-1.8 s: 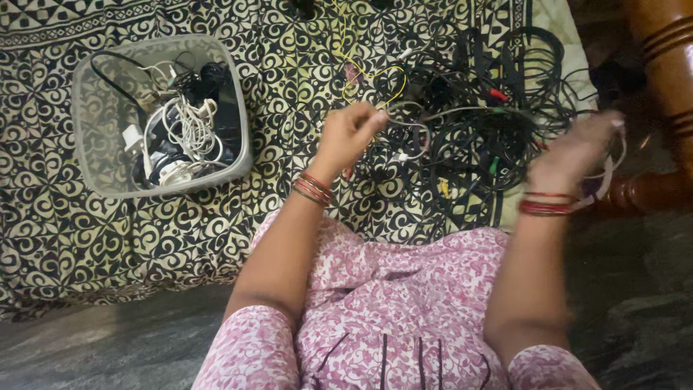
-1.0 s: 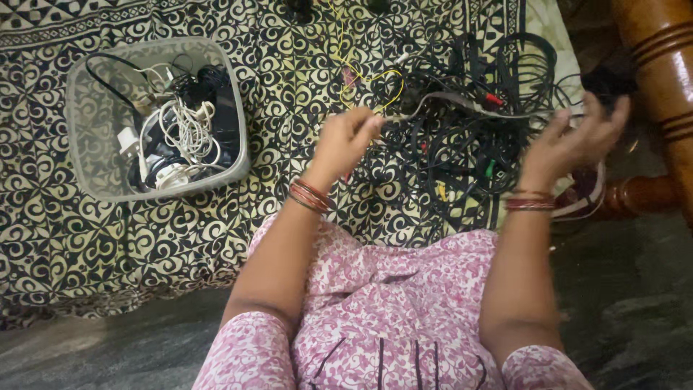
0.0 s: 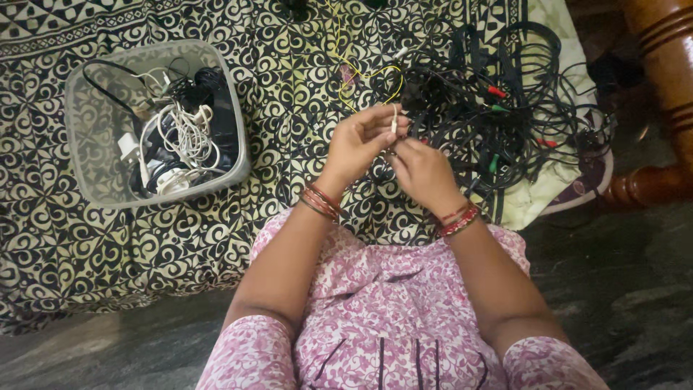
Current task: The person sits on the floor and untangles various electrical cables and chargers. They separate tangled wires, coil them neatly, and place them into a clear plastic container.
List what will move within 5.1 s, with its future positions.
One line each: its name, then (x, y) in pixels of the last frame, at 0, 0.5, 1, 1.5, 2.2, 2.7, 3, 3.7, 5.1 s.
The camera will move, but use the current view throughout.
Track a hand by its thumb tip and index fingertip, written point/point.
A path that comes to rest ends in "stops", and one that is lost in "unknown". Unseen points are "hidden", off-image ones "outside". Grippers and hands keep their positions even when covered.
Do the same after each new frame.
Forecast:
thin off-white cable: (394, 124) (423, 158) (399, 130) (414, 137) (416, 150) (417, 156) (409, 143) (417, 157) (411, 148)
left hand: (395, 135)/(401, 108) (412, 172)/(431, 155) (391, 139)/(401, 123) (412, 149)/(427, 124) (409, 162)/(428, 144) (406, 170)/(416, 161) (405, 156)/(422, 137) (411, 177)/(427, 162) (400, 160)/(409, 151)
right hand: (394, 155)/(395, 149) (438, 136)/(434, 133) (408, 159)/(409, 156) (414, 143)/(410, 145) (422, 134)/(417, 137) (437, 135)/(439, 134) (417, 141)/(412, 146) (423, 140)/(420, 140) (430, 151)/(428, 147)

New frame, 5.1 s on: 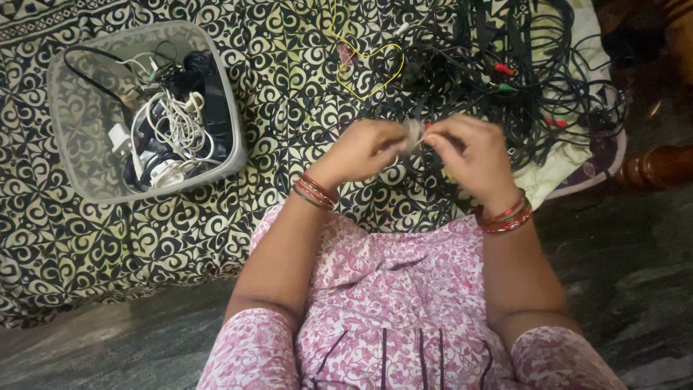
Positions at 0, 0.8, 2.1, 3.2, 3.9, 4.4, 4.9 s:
thin off-white cable: (413, 135) (398, 102) (436, 156) (425, 131) (407, 120) (403, 128) (394, 116)
left hand: (401, 148)/(410, 138) (406, 119)/(410, 88) (435, 174)/(448, 161) (422, 140)/(435, 142) (400, 116)/(409, 123) (392, 111)/(402, 131) (375, 100)/(390, 112)
right hand: (432, 138)/(430, 134) (416, 128)/(422, 124) (525, 83)/(512, 99) (440, 114)/(429, 117) (434, 114)/(432, 90) (434, 109)/(432, 104) (402, 134)/(408, 132)

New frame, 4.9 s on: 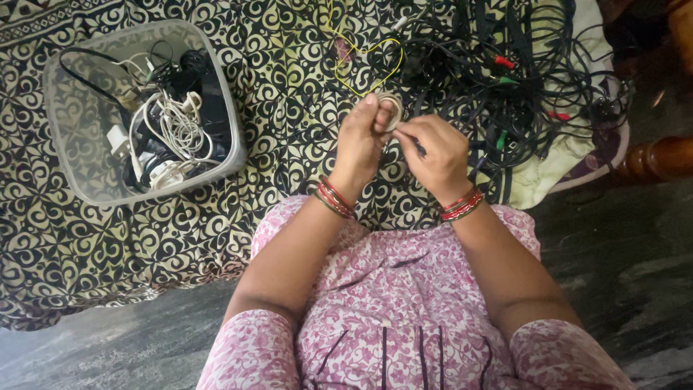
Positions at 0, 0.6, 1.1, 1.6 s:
thin off-white cable: (389, 112) (402, 116) (405, 127) (412, 114)
left hand: (370, 96)/(385, 108) (383, 105)/(392, 119) (389, 111)/(399, 114) (410, 114)/(408, 109)
right hand: (397, 131)/(402, 128) (403, 132)/(423, 102) (406, 131)/(415, 111) (418, 115)/(431, 107)

